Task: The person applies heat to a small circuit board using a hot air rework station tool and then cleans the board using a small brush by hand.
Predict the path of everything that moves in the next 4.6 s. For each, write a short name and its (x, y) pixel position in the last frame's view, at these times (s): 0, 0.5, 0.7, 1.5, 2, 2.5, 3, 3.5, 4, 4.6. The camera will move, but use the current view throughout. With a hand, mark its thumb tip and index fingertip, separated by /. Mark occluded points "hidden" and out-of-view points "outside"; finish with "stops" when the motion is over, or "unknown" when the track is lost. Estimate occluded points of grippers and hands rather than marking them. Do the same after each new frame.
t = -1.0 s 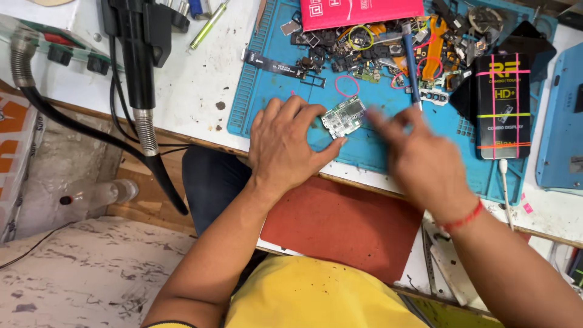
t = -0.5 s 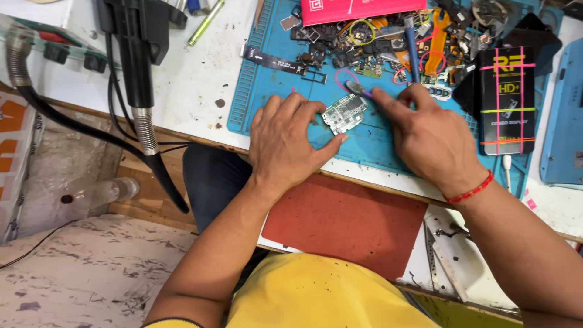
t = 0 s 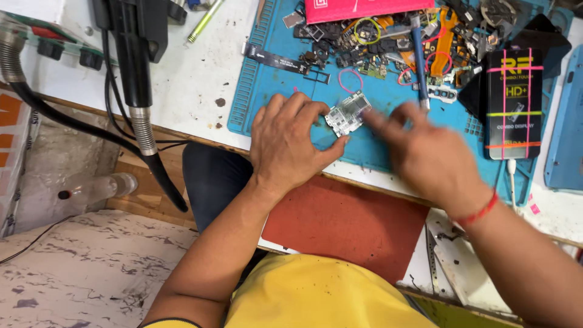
small purple-handled brush: (364, 114) (351, 141) (368, 122) (369, 119) (348, 134) (351, 130) (353, 136) (362, 121) (343, 108) (397, 102)
left hand: (345, 140)/(327, 114) (342, 147)/(330, 121) (344, 147)/(331, 116) (347, 145)/(330, 116) (343, 145)/(331, 115) (344, 143)/(331, 114) (347, 145)/(331, 116) (345, 143)/(328, 114) (345, 142)/(328, 106) (337, 149)/(321, 111)
right hand: (399, 149)/(363, 117) (384, 182)/(366, 144) (396, 178)/(369, 133) (401, 154)/(373, 121) (390, 158)/(364, 130) (396, 155)/(371, 127) (398, 156)/(372, 127) (397, 149)/(368, 120) (386, 154)/(360, 120) (422, 136)/(408, 105)

